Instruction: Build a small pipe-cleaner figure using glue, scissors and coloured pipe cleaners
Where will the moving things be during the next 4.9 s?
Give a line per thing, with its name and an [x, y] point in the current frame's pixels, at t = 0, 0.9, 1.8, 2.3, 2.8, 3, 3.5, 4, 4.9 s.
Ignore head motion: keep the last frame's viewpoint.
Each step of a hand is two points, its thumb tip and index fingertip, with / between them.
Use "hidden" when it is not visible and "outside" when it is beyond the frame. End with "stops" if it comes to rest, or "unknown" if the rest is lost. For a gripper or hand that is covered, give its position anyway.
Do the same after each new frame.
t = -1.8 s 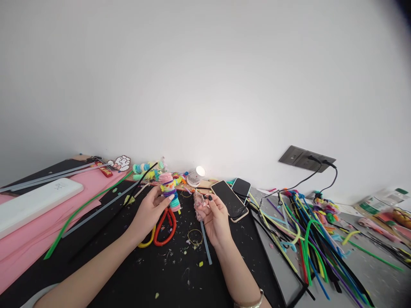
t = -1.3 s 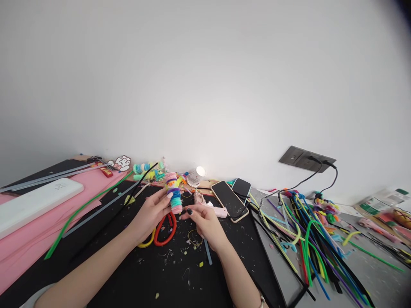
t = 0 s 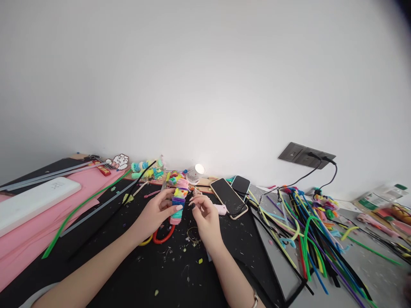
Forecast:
multicoloured coiled pipe-cleaner figure: [179, 201] [165, 189] [179, 205] [181, 200] [178, 194] [176, 200] stops
left hand: [182, 205]/[179, 191] [170, 191]/[164, 181] [182, 218]/[180, 195] [178, 207]/[175, 201] [173, 200]/[164, 204] [176, 204]/[166, 209] [177, 202]/[177, 204] [181, 208]/[181, 213] [163, 192]/[164, 206]
right hand: [194, 205]/[192, 206] [195, 201]/[190, 202] [189, 213]/[183, 216] [197, 201]/[195, 203] [207, 196]/[204, 203] [211, 193]/[197, 193] [213, 193]/[195, 191] [214, 193]/[196, 189] [217, 195]/[209, 197]

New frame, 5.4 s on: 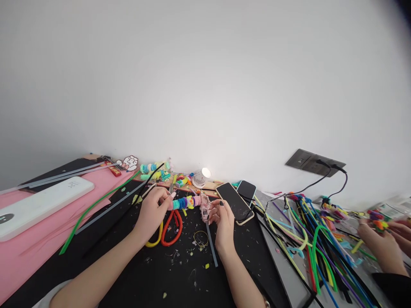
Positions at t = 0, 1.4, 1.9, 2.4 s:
multicoloured coiled pipe-cleaner figure: [185, 203] [196, 204] stops
green pipe cleaner: [97, 202] [116, 173] [192, 204] [200, 210]
left hand: [172, 194]/[168, 207] [120, 173]/[118, 173] [197, 200]/[192, 203] [184, 189]/[183, 196]
right hand: [218, 202]/[213, 205] [220, 203]/[213, 208] [192, 216]/[193, 215] [202, 205]/[198, 211]

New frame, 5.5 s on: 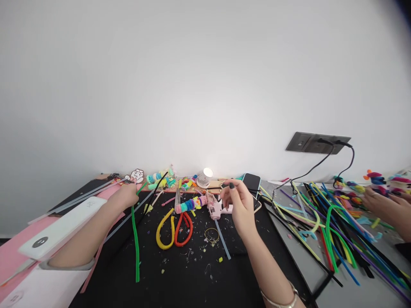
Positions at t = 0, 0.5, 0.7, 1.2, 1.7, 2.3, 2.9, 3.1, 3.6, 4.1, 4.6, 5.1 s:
green pipe cleaner: [134, 222] [205, 189] [215, 219] [218, 202] [223, 198] [216, 189] [208, 194] [205, 198] [226, 188] stops
left hand: [140, 189]/[133, 193] [179, 178]/[175, 180] [199, 198]/[196, 202] [194, 198]/[188, 209] [194, 199]/[190, 211] [206, 225]/[193, 233] [205, 233]/[193, 241] [203, 234]/[191, 241] [201, 215]/[197, 217] [199, 214]/[199, 215] [196, 210]/[197, 217] [197, 211]/[202, 211]
right hand: [231, 185]/[225, 186] [188, 222]/[192, 212] [197, 207]/[203, 218] [203, 202]/[206, 213] [202, 203]/[204, 213] [204, 205]/[212, 215] [200, 210]/[210, 219] [200, 211]/[210, 221] [208, 200]/[213, 212] [208, 200]/[212, 213] [207, 200]/[210, 214] [203, 203]/[204, 215]

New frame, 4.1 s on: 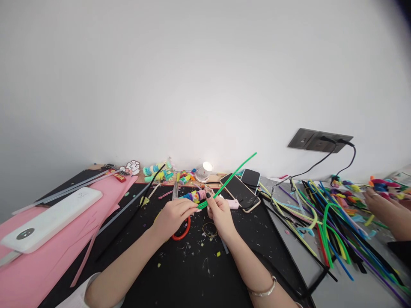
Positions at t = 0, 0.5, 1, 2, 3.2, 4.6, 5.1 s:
green pipe cleaner: [227, 183] [227, 181] [229, 182] [224, 180] [232, 190] [195, 186] [200, 189]
left hand: [198, 209]/[198, 210] [195, 204]/[196, 212] [196, 205]/[201, 206] [199, 210]/[201, 215] [197, 202]/[196, 198] [171, 182]/[168, 184] [170, 184]/[168, 184]
right hand: [208, 194]/[211, 208] [207, 195]/[210, 209] [203, 198]/[204, 210] [202, 202]/[208, 213] [211, 194]/[213, 204] [197, 206]/[195, 211] [211, 195]/[212, 208]

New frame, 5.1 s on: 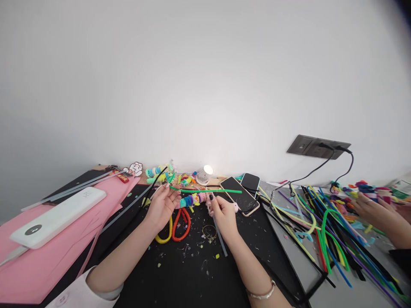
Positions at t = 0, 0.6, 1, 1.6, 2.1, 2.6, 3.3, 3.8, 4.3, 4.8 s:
green pipe cleaner: [201, 192] [214, 199] [207, 201] [156, 221] [167, 218] [159, 215] [173, 219] [174, 218] [168, 221] [167, 221]
pink hot glue gun: [213, 204] [213, 204] [213, 204] [213, 204] [213, 204] [213, 204] [213, 201] [219, 194] stops
left hand: [172, 185]/[170, 186] [183, 188]/[184, 187] [194, 198]/[197, 200] [192, 205]/[183, 212] [193, 204]/[185, 212] [185, 195]/[176, 203] [182, 191]/[186, 191] [186, 192]/[185, 198] [190, 197]/[186, 204] [191, 197]/[187, 205]
right hand: [211, 197]/[212, 210] [211, 195]/[210, 200] [208, 199]/[206, 200] [203, 203]/[202, 197] [216, 204]/[212, 191] [225, 213]/[217, 198] [221, 208]/[215, 196] [214, 200]/[212, 194] [214, 200]/[210, 198] [214, 199]/[211, 199]

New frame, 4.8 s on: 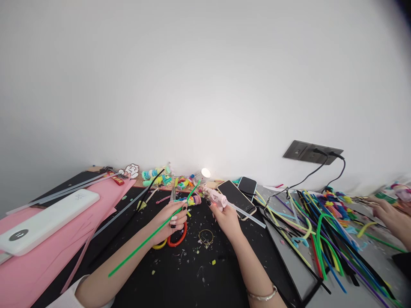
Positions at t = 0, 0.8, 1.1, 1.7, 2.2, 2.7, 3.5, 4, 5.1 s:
green pipe cleaner: [162, 226] [162, 226] [162, 226] [162, 226] [162, 224] [169, 231] [169, 238] [169, 236] [173, 242]
pink hot glue gun: [216, 198] [216, 198] [215, 199] [213, 200] [220, 196] [207, 206] stops
left hand: [187, 201]/[184, 209] [187, 201]/[183, 209] [187, 200]/[184, 209] [187, 199]/[182, 209] [185, 199]/[180, 207] [190, 202]/[185, 215] [198, 216]/[188, 230] [197, 211]/[188, 225] [199, 217]/[190, 231]
right hand: [211, 203]/[207, 203] [209, 204]/[207, 205] [209, 204]/[206, 204] [207, 206]/[207, 214] [214, 201]/[213, 199] [216, 206]/[214, 198] [216, 199]/[212, 209] [216, 199]/[205, 203] [208, 208]/[206, 210]

